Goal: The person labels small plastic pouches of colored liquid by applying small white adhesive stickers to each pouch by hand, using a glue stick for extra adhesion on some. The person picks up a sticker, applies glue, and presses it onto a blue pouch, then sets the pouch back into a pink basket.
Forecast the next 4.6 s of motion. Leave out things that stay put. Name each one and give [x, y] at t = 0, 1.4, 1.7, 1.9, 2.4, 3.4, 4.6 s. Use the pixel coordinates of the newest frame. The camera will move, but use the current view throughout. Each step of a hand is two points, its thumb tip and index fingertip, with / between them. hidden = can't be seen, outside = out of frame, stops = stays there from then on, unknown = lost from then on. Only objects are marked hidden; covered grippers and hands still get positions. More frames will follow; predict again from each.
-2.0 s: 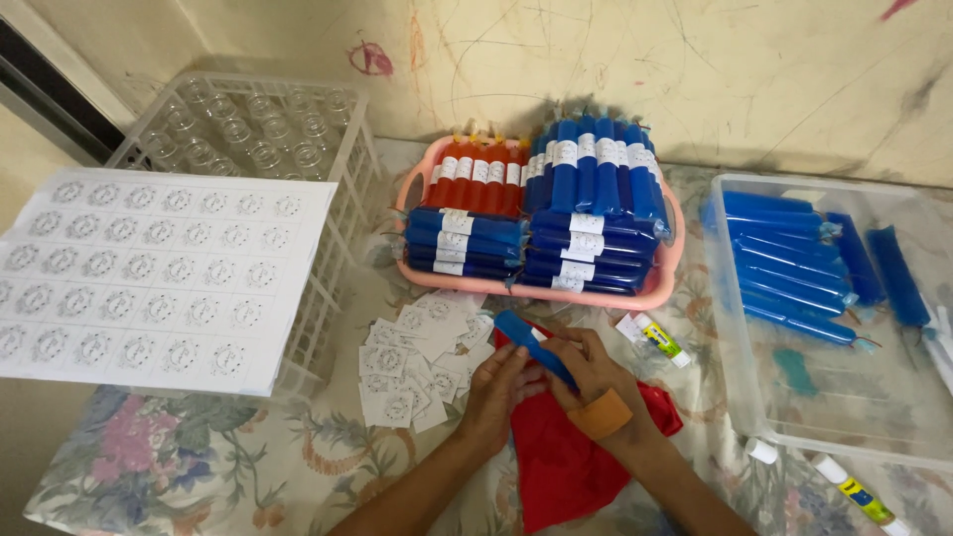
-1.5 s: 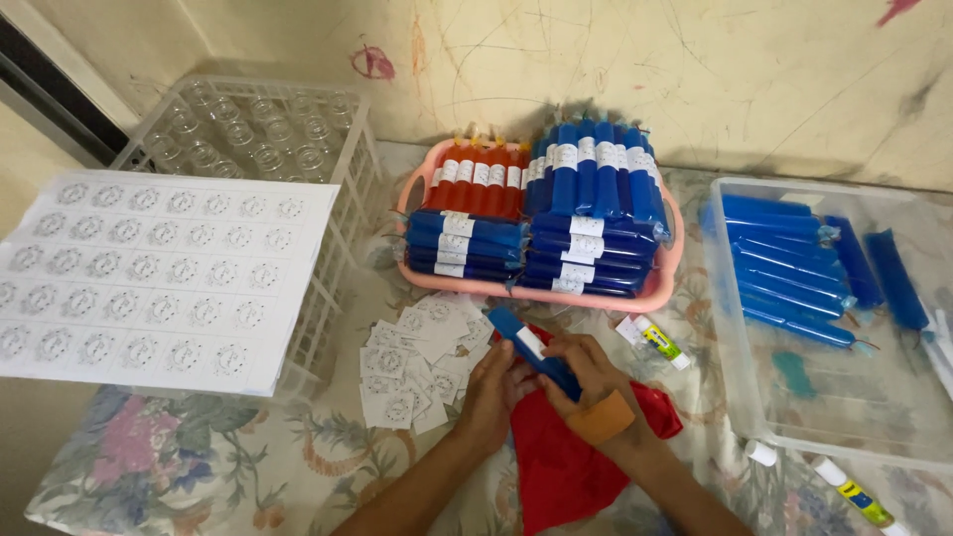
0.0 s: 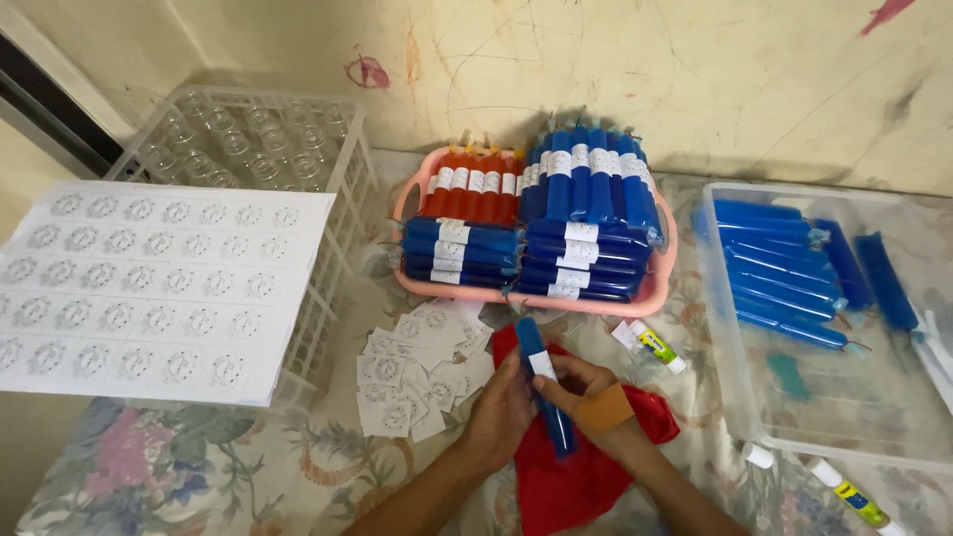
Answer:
blue liquid pouch with white label: [545, 384] [578, 170] stops
unlabeled blue liquid pouch: [792, 326] [792, 326] [792, 326] [792, 326] [792, 326] [780, 319] [769, 337]
left hand: [513, 353]/[545, 340] [533, 363]/[562, 355] stops
right hand: [539, 381]/[534, 363] [566, 155]/[604, 147] [577, 143]/[597, 142] [601, 144]/[595, 144] [579, 189]/[555, 168] [773, 316]/[778, 312] [768, 329]/[766, 307]

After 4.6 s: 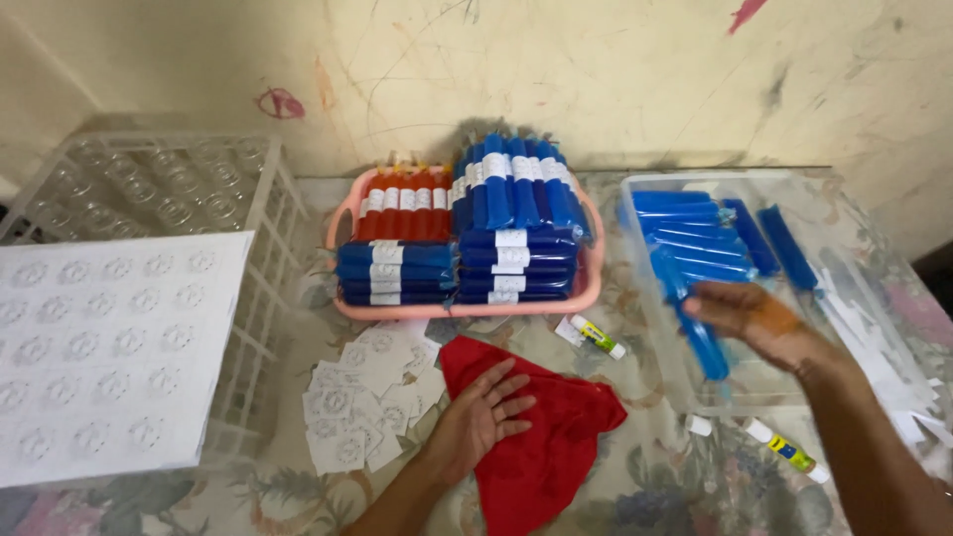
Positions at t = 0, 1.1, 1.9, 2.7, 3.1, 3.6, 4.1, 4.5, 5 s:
unlabeled blue liquid pouch: [691, 316] [497, 418] [486, 405] [516, 457] [509, 423] [522, 384] [525, 397] [507, 398] [515, 399]
red cloth: [536, 429] [531, 430] [503, 445] [515, 413] [517, 411] [517, 424] [524, 427] [514, 437] [515, 428]
left hand: [486, 373]/[513, 358] [456, 358]/[453, 357] [444, 353]/[453, 343] [439, 348]/[440, 329] [449, 351]/[446, 330] [483, 401]/[459, 338] [483, 378]/[476, 338] [489, 383]/[473, 342] [470, 387]/[467, 341]
right hand: [688, 309]/[688, 288] [554, 386]/[553, 377] [484, 457]/[474, 418] [563, 370]/[557, 358] [506, 425]/[501, 403] [522, 376]/[518, 361] [536, 376]/[543, 364] [544, 429]/[523, 418] [549, 392]/[527, 382]

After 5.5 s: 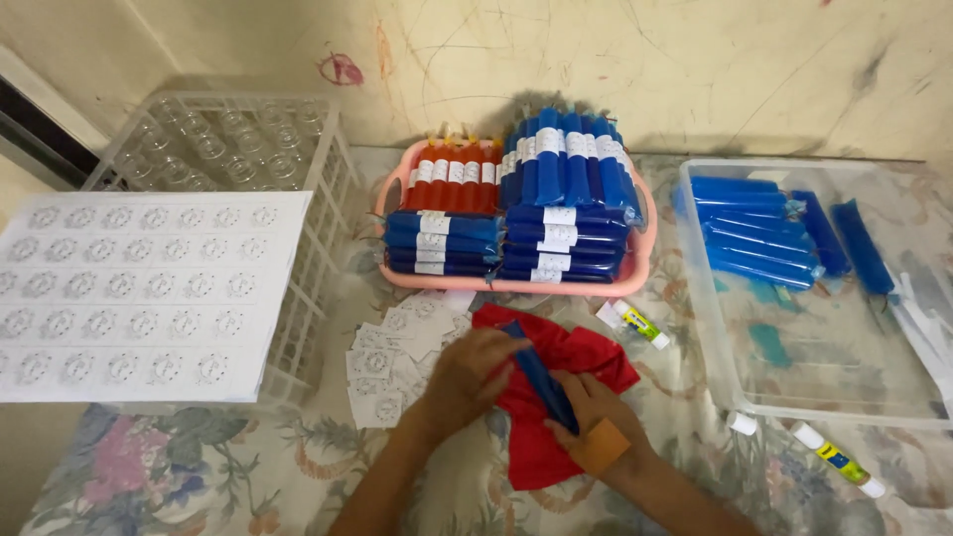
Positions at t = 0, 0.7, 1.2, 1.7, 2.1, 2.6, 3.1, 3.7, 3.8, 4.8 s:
unlabeled blue liquid pouch: [542, 378] [532, 355] [524, 386] [533, 395] [530, 401] [414, 399] [529, 361] [546, 342] [543, 342] [529, 376]
red cloth: [551, 395] [552, 404] [551, 386] [562, 393] [566, 391] [506, 369] [526, 376] stops
left hand: [506, 367]/[525, 341] [534, 344]/[540, 317] [516, 332]/[544, 359] [525, 334]/[558, 355] [517, 340]/[551, 362] [403, 337]/[442, 314] [523, 323]/[531, 302] [546, 333]/[539, 290] [547, 335]/[536, 289] [416, 342]/[416, 311]
right hand: [551, 422]/[554, 376] [568, 360]/[576, 327] [546, 330]/[541, 315] [543, 341]/[531, 331] [570, 322]/[559, 316] [568, 293]/[556, 276] [554, 363]/[555, 334] [545, 353]/[560, 322] [543, 353]/[558, 322] [609, 333]/[616, 312]

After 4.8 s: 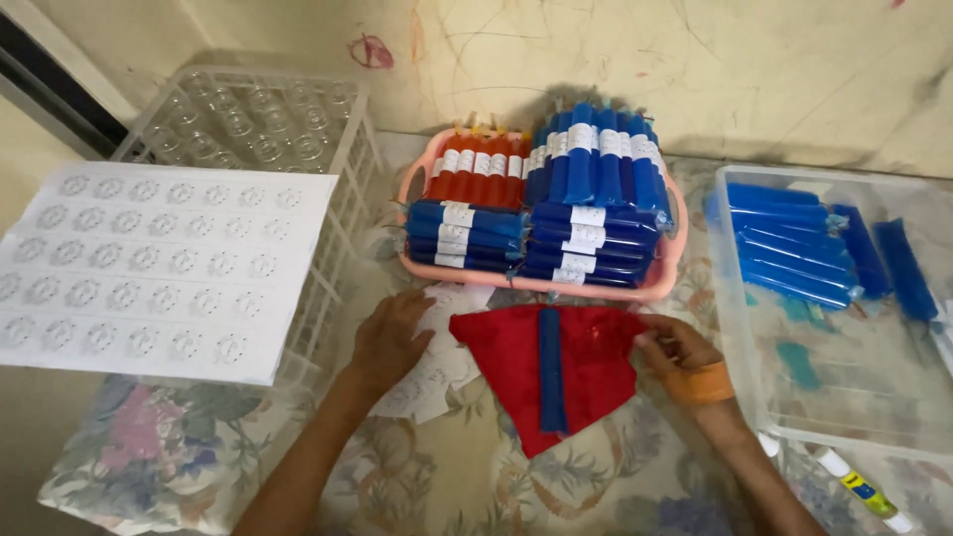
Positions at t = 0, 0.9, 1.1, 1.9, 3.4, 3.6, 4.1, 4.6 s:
yellow and white glue stick: hidden [676, 340] [675, 342] [715, 277] [651, 314] [652, 315] [650, 314] [658, 318]
small white paper sticker: hidden hidden [418, 296] [588, 270] [616, 287] [613, 296] [599, 277] [609, 302]
left hand: [434, 332]/[435, 301] [425, 298]/[417, 302] [421, 294]/[422, 285] [580, 266]/[586, 253] [590, 303]/[610, 264] [608, 316]/[628, 273] [590, 283]/[607, 269] [604, 309]/[617, 303]
right hand: [633, 338]/[641, 318] [686, 343]/[676, 331] [685, 344]/[663, 335] [707, 283]/[703, 259] [638, 313]/[628, 297] [637, 316]/[632, 295] [633, 311]/[621, 293] [637, 322]/[626, 304]

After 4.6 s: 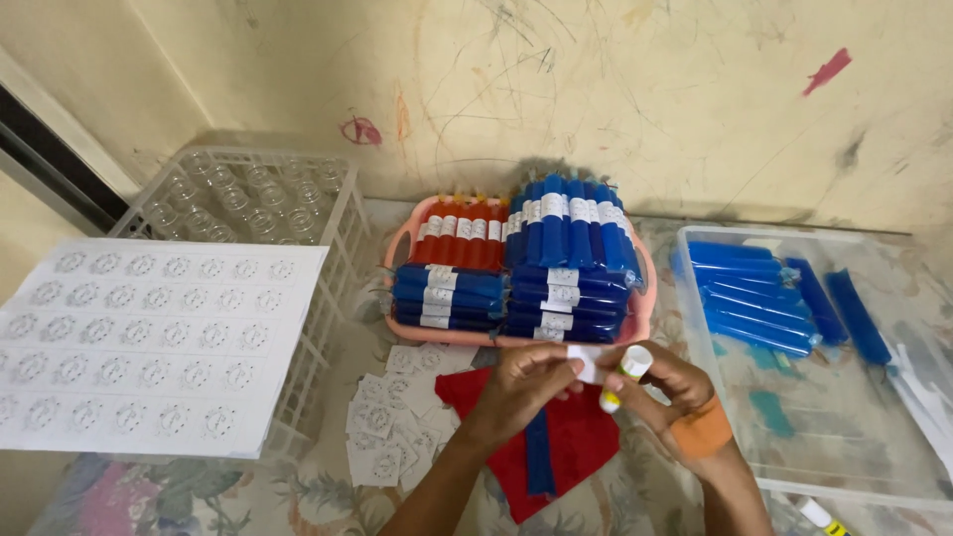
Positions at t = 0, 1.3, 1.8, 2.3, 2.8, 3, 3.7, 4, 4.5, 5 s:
yellow and white glue stick: [624, 378] [628, 348] [631, 342] [620, 354] [617, 355] [602, 362] [604, 361] [602, 366] [621, 342] [603, 365]
small white paper sticker: [584, 362] [585, 349] [582, 342] [573, 341] [572, 341] [575, 338] [578, 342] [579, 343] [575, 327] [566, 327]
left hand: [579, 368]/[591, 362] [576, 359]/[594, 329] [571, 353]/[586, 321] [564, 350]/[584, 329] [562, 351]/[578, 331] [563, 346]/[583, 338] [541, 334]/[585, 337] [542, 336]/[585, 339] [564, 337]/[584, 321] [553, 341]/[573, 324]
right hand: [610, 380]/[599, 363] [608, 352]/[632, 349] [616, 345]/[633, 335] [607, 350]/[618, 342] [602, 352]/[616, 351] [587, 356]/[596, 349] [591, 360]/[601, 352] [588, 361]/[595, 354] [602, 346]/[619, 331] [591, 363]/[622, 351]

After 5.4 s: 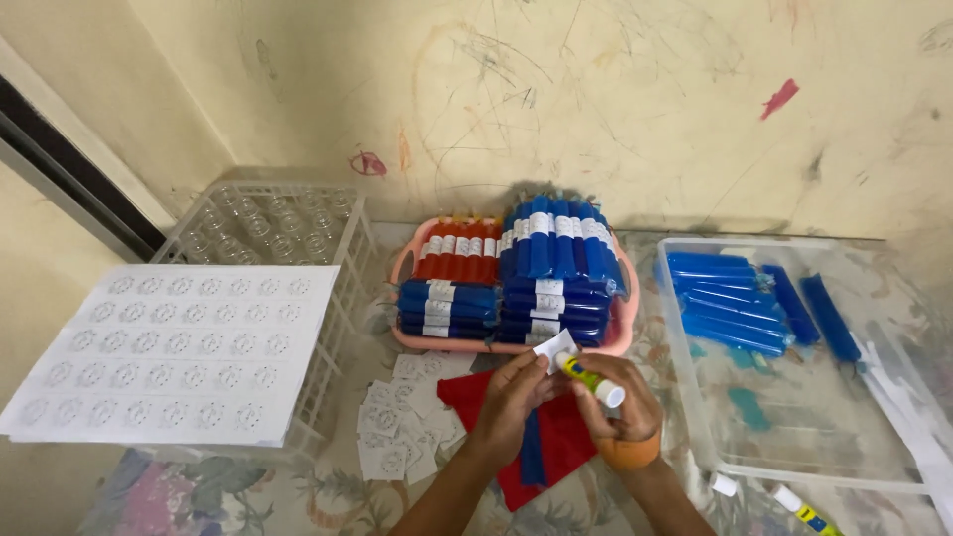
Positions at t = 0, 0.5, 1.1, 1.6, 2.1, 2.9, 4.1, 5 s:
yellow and white glue stick: [590, 378] [594, 370] [588, 377] [574, 395] [583, 407] [577, 404] [590, 390] [561, 397]
small white paper sticker: [555, 351] [554, 366] [556, 374] [554, 381] [540, 384] [551, 392] [550, 383] [548, 374]
left hand: [544, 359]/[560, 347] [544, 370]/[557, 358] [552, 379]/[568, 367] [529, 373]/[564, 376] [529, 389]/[547, 379] [540, 397]/[559, 389] [539, 381]/[555, 378] [528, 363]/[554, 380]
right hand: [577, 380]/[588, 362] [582, 372]/[594, 356] [574, 382]/[582, 361] [562, 396]/[567, 377] [571, 409]/[575, 388] [569, 400]/[578, 387] [580, 391]/[586, 375] [553, 401]/[555, 381]

